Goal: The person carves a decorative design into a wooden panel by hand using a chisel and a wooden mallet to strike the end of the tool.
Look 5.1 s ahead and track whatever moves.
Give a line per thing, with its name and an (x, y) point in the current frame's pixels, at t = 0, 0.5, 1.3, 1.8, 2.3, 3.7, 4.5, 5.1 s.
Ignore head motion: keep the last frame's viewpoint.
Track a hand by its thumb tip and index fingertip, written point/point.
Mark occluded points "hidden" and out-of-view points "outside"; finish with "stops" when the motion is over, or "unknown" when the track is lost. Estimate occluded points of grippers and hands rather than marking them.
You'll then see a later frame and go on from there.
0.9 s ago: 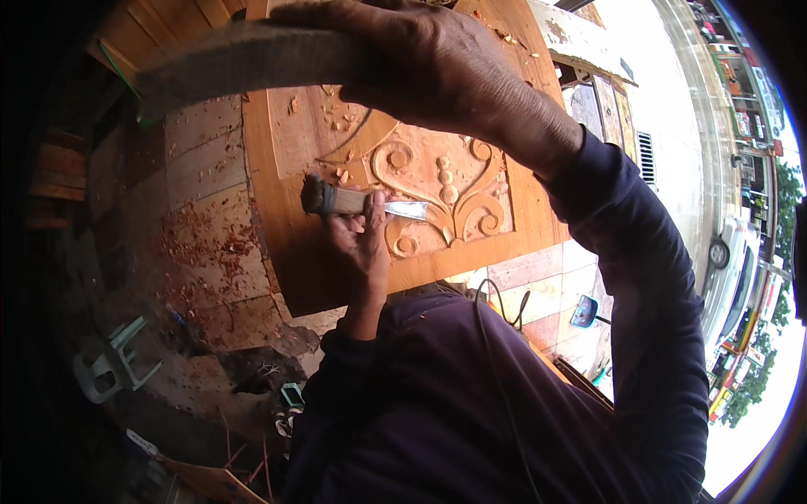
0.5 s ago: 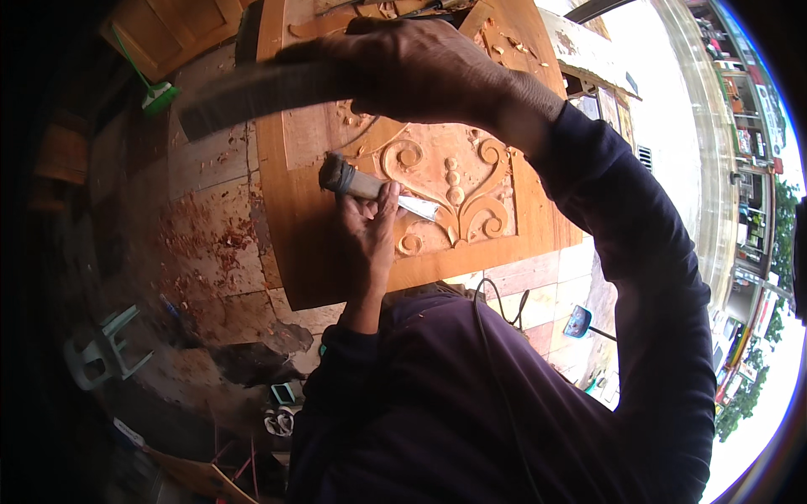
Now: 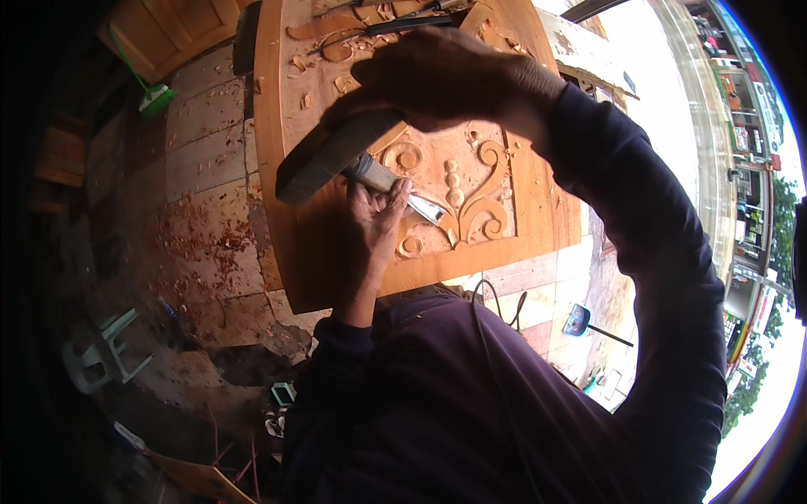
wide chisel with wooden handle: (391, 188) (398, 177) (419, 178) (430, 175) (384, 186) (434, 177) (437, 182) (310, 232)
dark wooden block mallet: (357, 136) (334, 27) (396, 114) (421, 73) (427, 60) (438, 34) (438, 108) (574, 178)
left hand: (404, 184)/(385, 169) (413, 180)/(397, 164) (431, 178)/(421, 162) (448, 181)/(439, 171) (392, 176)/(380, 167) (445, 176)/(438, 162) (452, 187)/(445, 173) (308, 204)/(308, 180)
right hand: (388, 105)/(344, 93) (396, 66)/(356, 38) (443, 108)/(399, 77) (470, 99)/(432, 67) (466, 108)/(450, 45) (476, 84)/(459, 41) (481, 132)/(449, 90) (547, 200)/(572, 177)

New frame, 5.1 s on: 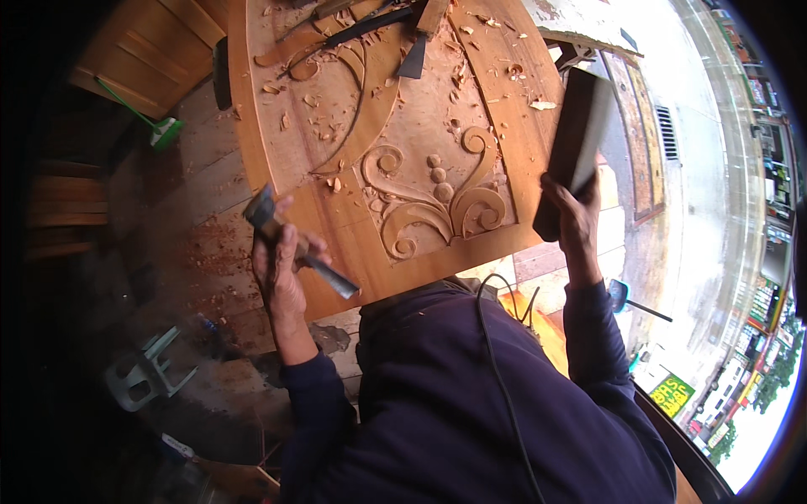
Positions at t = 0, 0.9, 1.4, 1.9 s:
wide chisel with wooden handle: (299, 248) (319, 249) (362, 184) (394, 182)
dark wooden block mallet: (574, 151) (601, 175) (611, 201) (563, 326)
left hand: (289, 224)/(292, 199) (307, 234)/(308, 217) (371, 161)/(376, 155) (421, 153)/(421, 149)
right hand: (545, 180)/(574, 150) (557, 196)/(592, 185) (569, 205)/(593, 207) (526, 326)/(539, 323)

